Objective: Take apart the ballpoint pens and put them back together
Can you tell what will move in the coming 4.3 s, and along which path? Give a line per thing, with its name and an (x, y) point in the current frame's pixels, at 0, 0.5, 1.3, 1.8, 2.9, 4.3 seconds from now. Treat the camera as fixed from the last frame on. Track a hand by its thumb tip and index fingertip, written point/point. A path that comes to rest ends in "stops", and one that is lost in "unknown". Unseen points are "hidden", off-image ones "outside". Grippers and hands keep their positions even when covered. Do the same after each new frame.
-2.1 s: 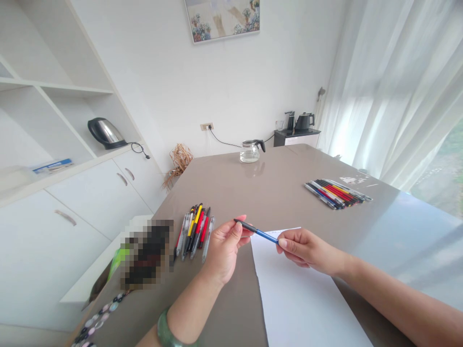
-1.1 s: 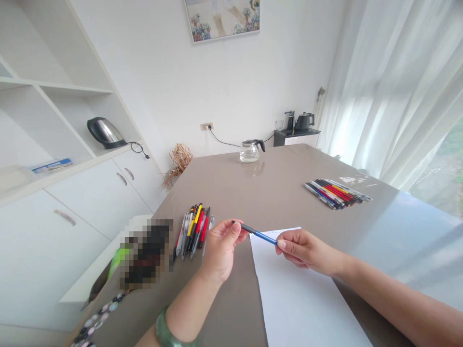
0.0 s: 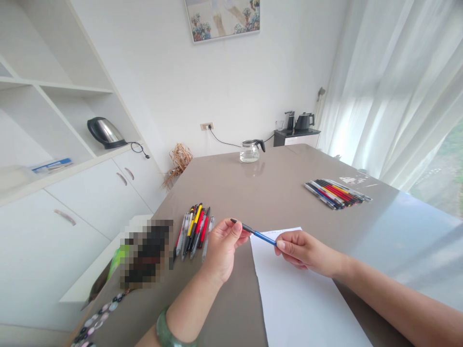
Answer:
blue pen barrel: (265, 239) (266, 240) (279, 256) (283, 257) (285, 267) (297, 263)
black pen grip tip: (243, 226) (240, 223) (252, 231) (258, 234) (254, 232) (236, 221)
black pen clip cap: hidden hidden (299, 271) (298, 273) (299, 282) (313, 287)
left hand: (242, 224)/(240, 226) (236, 221)/(240, 222) (250, 229)/(256, 229) (255, 233)/(260, 229) (257, 234)/(255, 231) (240, 220)/(238, 222)
right hand: (280, 244)/(282, 258) (280, 245)/(282, 259) (276, 249)/(273, 257) (275, 245)/(270, 253) (272, 249)/(271, 256) (284, 235)/(282, 241)

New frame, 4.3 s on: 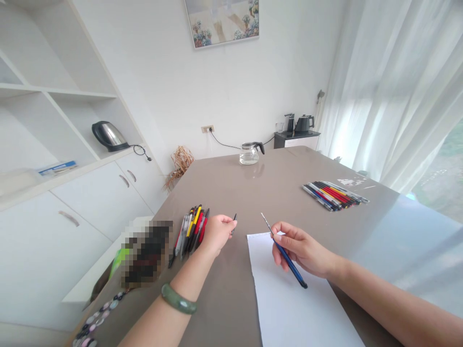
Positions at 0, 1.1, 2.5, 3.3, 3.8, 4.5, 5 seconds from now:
blue pen barrel: (289, 262) (292, 261) (290, 274) (303, 263) (300, 262) (295, 266) (300, 269)
small metal pen spring: (264, 218) (266, 217) (241, 221) hidden hidden (250, 222) (250, 222)
thin pen ink refill: (271, 229) (272, 228) (258, 238) (276, 228) (275, 228) (266, 231) (258, 228)
black pen clip cap: (304, 285) (306, 284) (307, 292) (321, 283) (317, 283) (311, 284) (318, 285)
left hand: (238, 221)/(235, 223) (240, 222)/(239, 224) (245, 224)/(249, 228) (251, 225)/(251, 226) (259, 226)/(257, 234) (272, 232)/(274, 234) (253, 219)/(254, 225)
right hand: (277, 235)/(276, 241) (280, 233)/(278, 238) (270, 247)/(270, 253) (284, 233)/(282, 239) (283, 232)/(281, 239) (277, 236)/(274, 245) (277, 241)/(277, 249)

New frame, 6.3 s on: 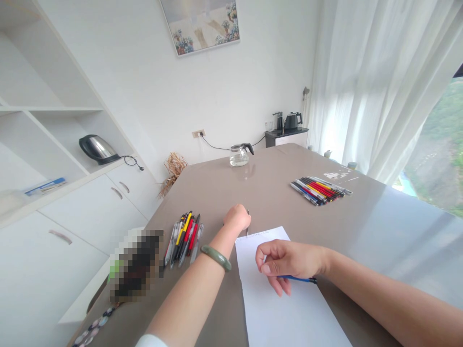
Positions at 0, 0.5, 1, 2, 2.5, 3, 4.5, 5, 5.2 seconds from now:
blue pen barrel: (295, 278) (294, 278) (271, 250) (237, 238) (235, 231) (232, 231) (250, 240) (228, 237) (228, 237)
small white pen cam: hidden hidden hidden hidden (257, 229) (251, 218) stops
black pen clip cap: (313, 280) (312, 280) (277, 271) (218, 233) hidden hidden hidden (242, 249) (244, 249)
right hand: (263, 270)/(264, 272) (263, 270)/(263, 271) (264, 223)/(262, 230) (255, 241)/(253, 243) (261, 230)/(259, 229) (257, 219)/(259, 226) (254, 232)/(252, 238) (243, 254)/(246, 262) (246, 253)/(253, 265)

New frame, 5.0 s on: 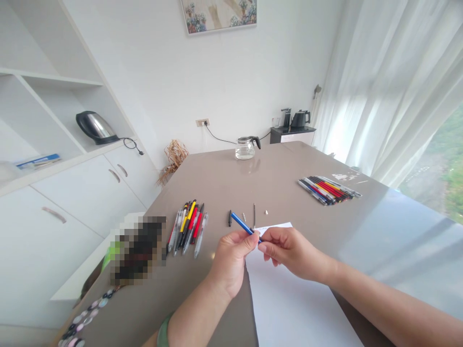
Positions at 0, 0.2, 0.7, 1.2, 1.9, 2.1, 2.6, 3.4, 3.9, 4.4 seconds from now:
blue pen barrel: (245, 227) (244, 227) (242, 225) (242, 227) (239, 227) (239, 229) (238, 232) (232, 226) (234, 225) (242, 232)
black pen clip cap: (260, 240) (261, 240) (259, 238) (260, 239) (260, 237) (259, 240) (260, 239) (260, 238) (283, 197) (275, 207)
left hand: (260, 234)/(265, 239) (257, 233)/(261, 234) (253, 230)/(256, 234) (255, 231)/(257, 234) (253, 230)/(254, 237) (253, 229)/(254, 235) (264, 239)/(263, 253) (251, 226)/(250, 256) (250, 224)/(252, 246) (261, 234)/(260, 254)
right hand: (261, 246)/(263, 254) (263, 245)/(270, 257) (262, 244)/(268, 255) (265, 246)/(272, 254) (260, 243)/(258, 252) (260, 247)/(259, 253) (261, 243)/(268, 261) (264, 242)/(258, 262) (285, 202)/(281, 204) (275, 211)/(280, 216)

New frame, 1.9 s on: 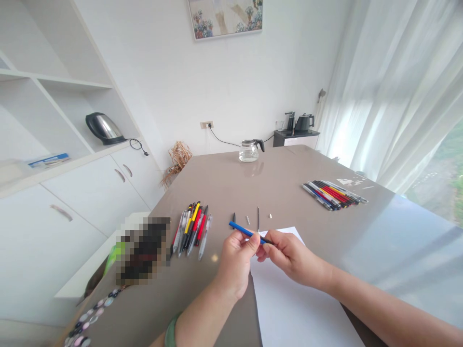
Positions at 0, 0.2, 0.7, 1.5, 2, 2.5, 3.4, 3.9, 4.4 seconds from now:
blue pen barrel: (245, 231) (246, 233) (244, 236) (239, 230) (240, 229) (248, 236) (248, 231) (251, 233) (260, 225)
black pen clip cap: (267, 242) (266, 245) (266, 244) (267, 243) (288, 201) (280, 211) stops
left hand: (259, 235)/(260, 241) (259, 234)/(261, 239) (271, 244)/(270, 258) (258, 231)/(257, 260) (256, 228)/(259, 250) (267, 239)/(266, 259) (267, 234)/(269, 256) (267, 236)/(271, 250) (239, 220)/(255, 228)
right hand: (267, 247)/(264, 257) (266, 251)/(265, 258) (268, 248)/(274, 266) (271, 247)/(265, 267) (291, 207)/(286, 208) (280, 215)/(284, 221) (265, 249)/(265, 254) (268, 249)/(266, 250) (279, 231)/(276, 231)

